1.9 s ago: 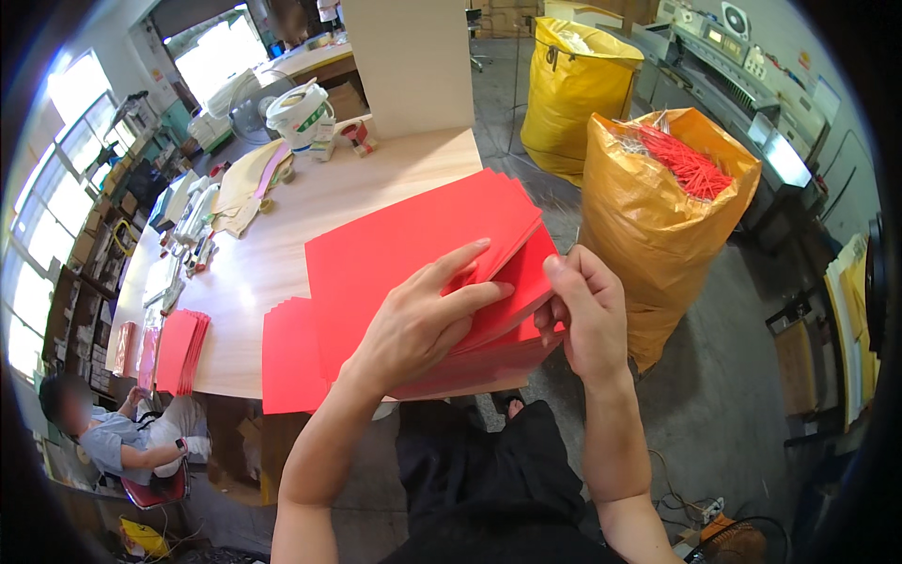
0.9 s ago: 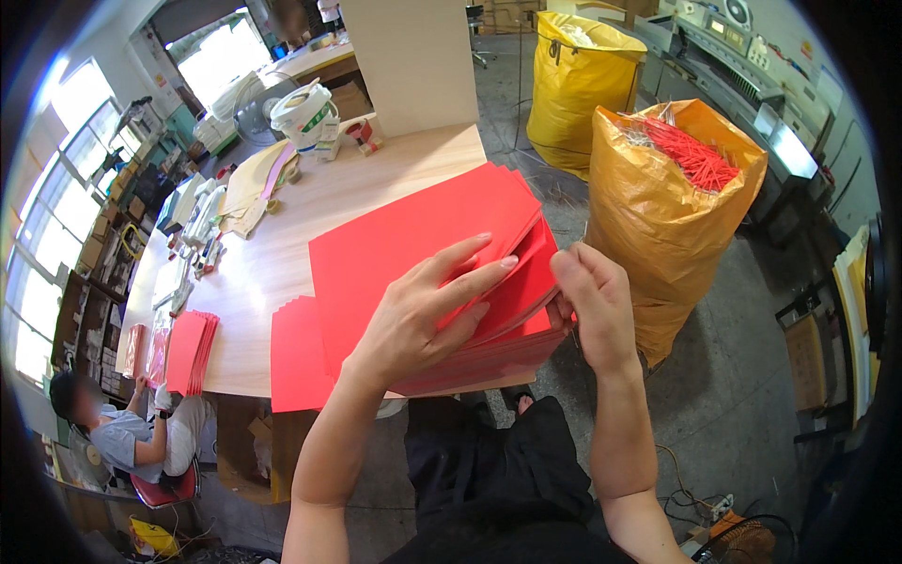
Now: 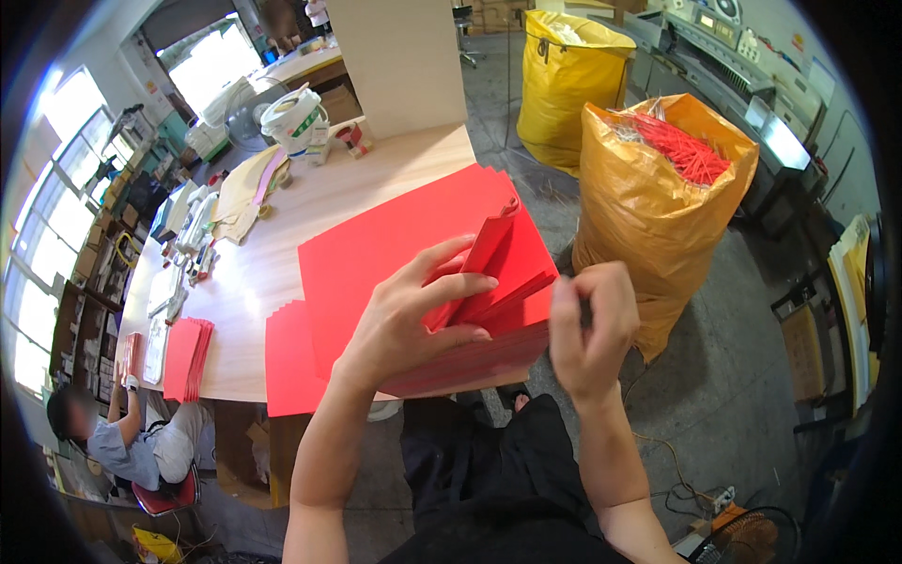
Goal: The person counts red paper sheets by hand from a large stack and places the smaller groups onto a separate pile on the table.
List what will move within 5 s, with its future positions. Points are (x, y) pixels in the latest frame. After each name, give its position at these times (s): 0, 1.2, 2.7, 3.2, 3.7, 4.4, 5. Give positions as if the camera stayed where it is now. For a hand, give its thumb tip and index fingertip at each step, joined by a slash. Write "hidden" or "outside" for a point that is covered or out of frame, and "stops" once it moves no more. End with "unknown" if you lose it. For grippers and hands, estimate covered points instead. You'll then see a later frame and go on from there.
left hand: (485, 334)/(490, 283) (471, 300)/(502, 259) (471, 306)/(496, 279) (489, 332)/(493, 285) (482, 335)/(515, 264) (489, 312)/(489, 259) (486, 312)/(490, 299)
right hand: (550, 283)/(565, 288) (518, 277)/(548, 302) (542, 249)/(540, 290) (580, 247)/(569, 280) (515, 345)/(503, 314) (552, 309)/(577, 320) (554, 305)/(576, 324)

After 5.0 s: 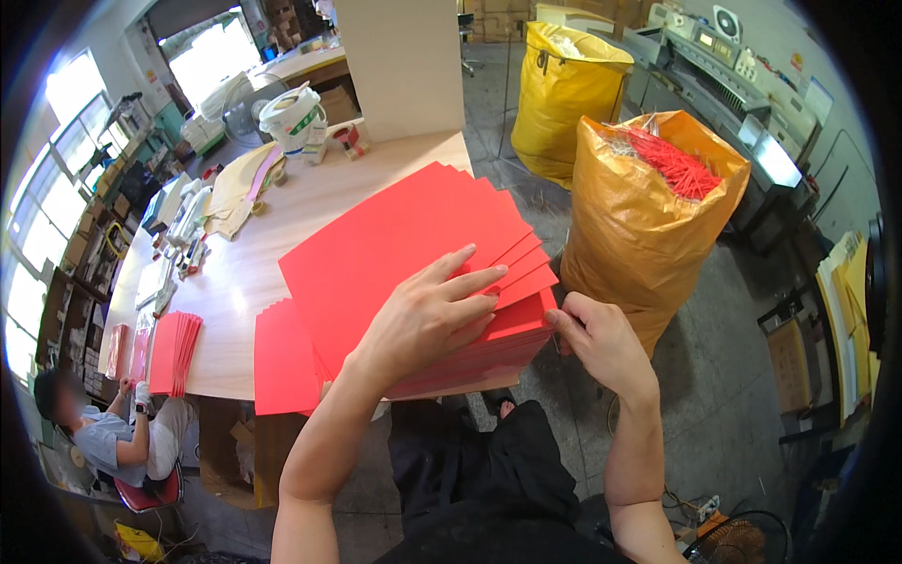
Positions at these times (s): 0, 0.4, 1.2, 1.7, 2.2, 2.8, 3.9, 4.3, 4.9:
fanned batch of red paper sheets: (403, 264) (406, 263) (404, 262) (405, 261) (407, 260) (406, 261) (407, 265) (421, 309) (333, 338)
left hand: (483, 315)/(487, 302) (483, 320)/(487, 307) (472, 304)/(501, 283) (489, 345)/(501, 287) (470, 302)/(505, 275) (488, 338)/(496, 291) (324, 368)/(314, 344) (371, 424)/(341, 402) (315, 427)/(316, 397)
right hand: (549, 310)/(569, 330) (549, 312)/(567, 330) (530, 264)/(543, 305) (540, 262)/(545, 307) (531, 277)/(542, 307) (549, 271)/(547, 303) (493, 360)/(495, 337) (492, 358)/(497, 331) (507, 345)/(510, 313)

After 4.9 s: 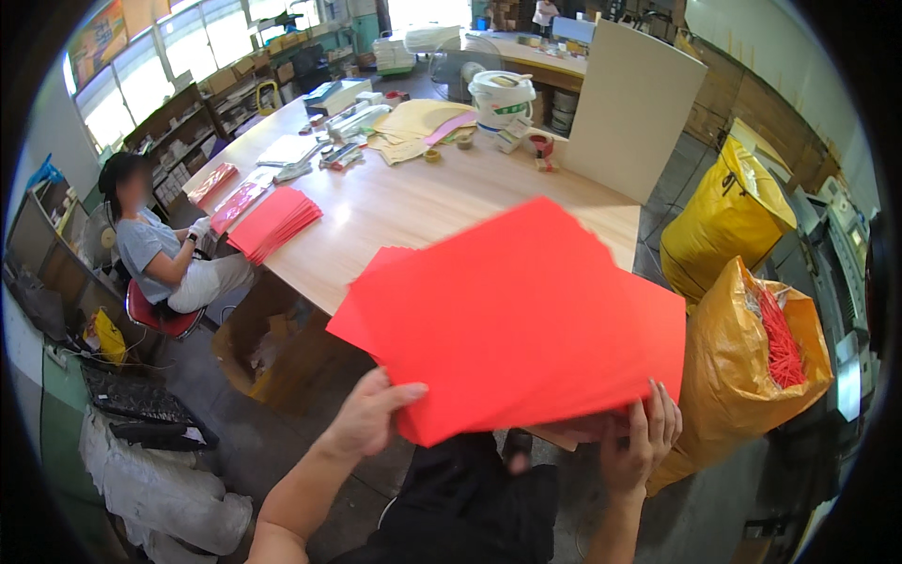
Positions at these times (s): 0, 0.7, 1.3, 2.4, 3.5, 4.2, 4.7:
fanned batch of red paper sheets: (486, 321) (397, 298) (414, 302) stops
left hand: (419, 388)/(433, 361) (376, 336)/(383, 327) (398, 285)/(402, 276) (621, 395)/(643, 357) (611, 402)/(637, 365) (613, 392)/(654, 331) (622, 383)/(655, 335)
right hand: (613, 416)/(635, 393) (614, 415)/(642, 388) (687, 419)/(679, 413) (695, 364)/(682, 400) (698, 360)/(679, 397) (607, 422)/(623, 388) (660, 410)/(673, 433)

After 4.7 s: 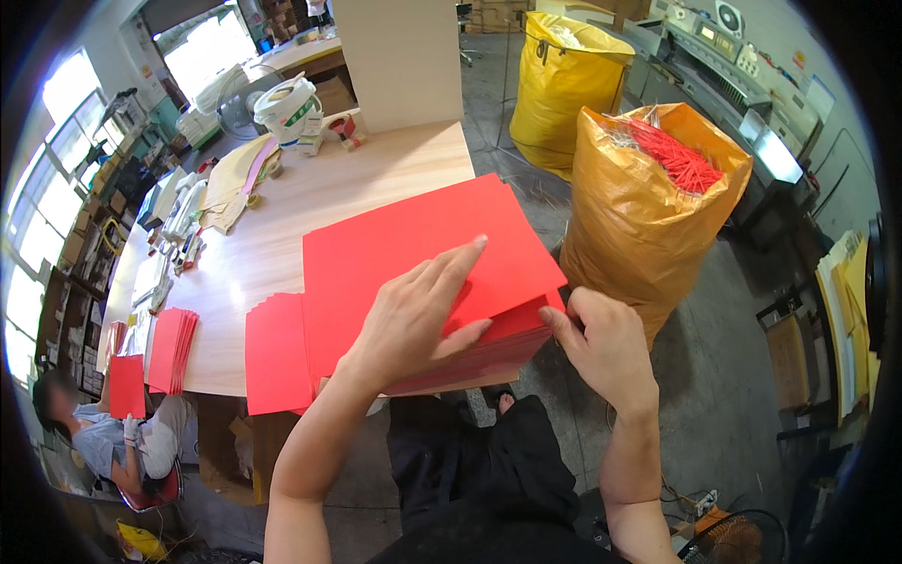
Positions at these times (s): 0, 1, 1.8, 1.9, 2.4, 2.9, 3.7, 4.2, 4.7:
left hand: (481, 313)/(481, 247) (484, 339)/(486, 286) (481, 340)/(489, 284) (479, 339)/(484, 283) (478, 339)/(490, 284) (478, 321)/(490, 280) (474, 301)/(494, 280) (490, 339)/(495, 286) (472, 310)/(496, 283)
right hand: (546, 312)/(579, 324) (549, 243)/(544, 292) (544, 246)/(540, 288) (560, 238)/(546, 289) (501, 349)/(493, 311) (509, 342)/(500, 314) (525, 263)/(535, 294) (542, 256)/(544, 297) (541, 256)/(540, 293)

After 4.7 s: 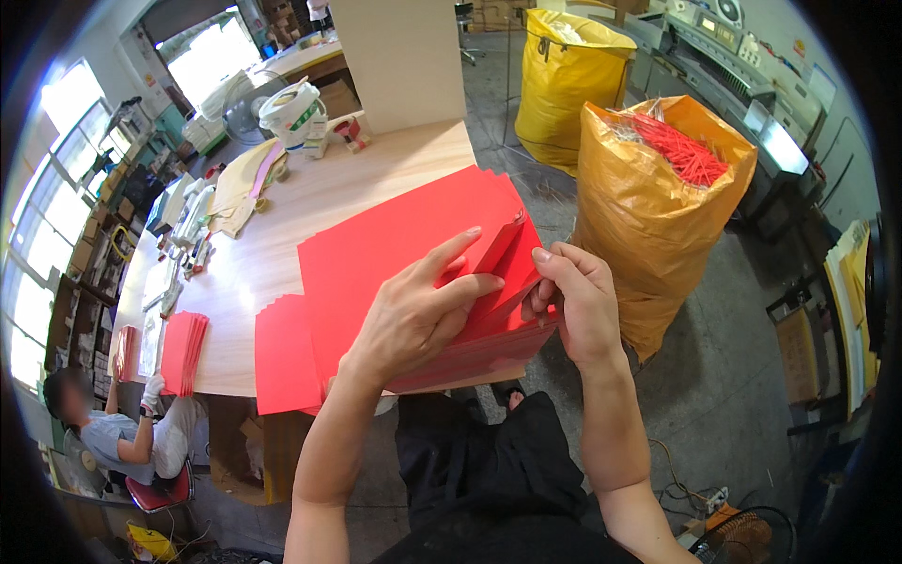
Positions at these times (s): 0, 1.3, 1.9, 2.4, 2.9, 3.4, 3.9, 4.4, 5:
left hand: (472, 306)/(494, 279) (487, 320)/(506, 253) (480, 303)/(502, 253) (489, 314)/(499, 277) (485, 334)/(500, 276) (479, 304)/(506, 276) (489, 333)/(501, 281) (486, 331)/(531, 284) (491, 310)/(497, 240)
right hand: (539, 250)/(539, 287) (513, 339)/(493, 310) (528, 290)/(559, 308) (540, 254)/(546, 291) (542, 250)/(546, 294) (538, 254)/(539, 290) (544, 258)/(548, 294) (518, 351)/(505, 316) (553, 306)/(581, 319)

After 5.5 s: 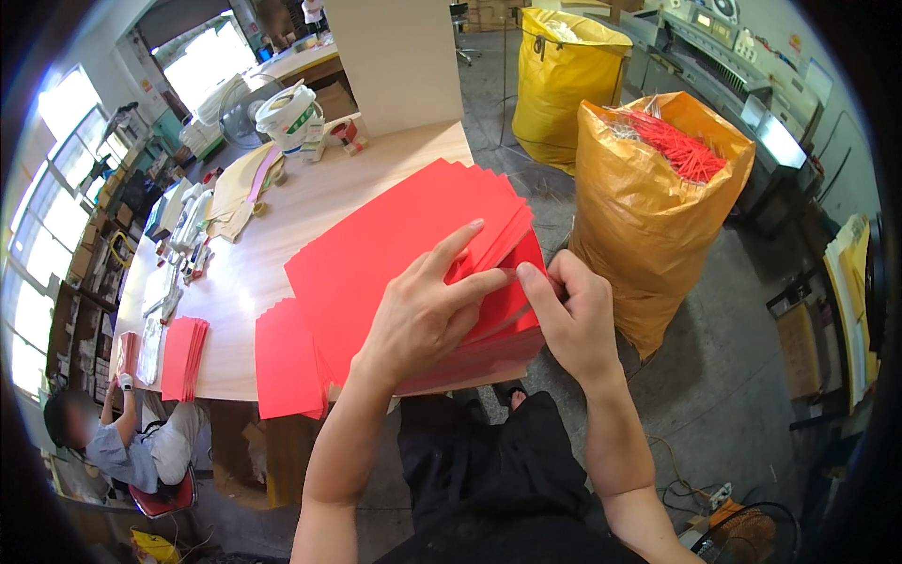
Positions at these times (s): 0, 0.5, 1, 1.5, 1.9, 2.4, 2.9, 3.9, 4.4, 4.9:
fanned batch of red paper sheets: (404, 259) (410, 261) (412, 261) (412, 260) (413, 259) (412, 265) (405, 266) (395, 312) (251, 354) (301, 355)
left hand: (475, 298)/(507, 272) (500, 335)/(503, 279) (481, 304)/(509, 269) (499, 341)/(506, 284) (494, 339)/(505, 281) (493, 338)/(538, 278) (322, 361)/(319, 324) (375, 399)/(379, 371) (267, 414)/(264, 398) (299, 396)/(306, 384)
right hand: (529, 269)/(548, 298) (537, 261)/(543, 296) (544, 270)/(545, 301) (541, 262)/(539, 294) (553, 265)/(558, 296) (514, 355)/(500, 326) (489, 353)/(497, 316) (499, 344)/(506, 295) (622, 298)/(614, 273) (554, 341)/(540, 332)

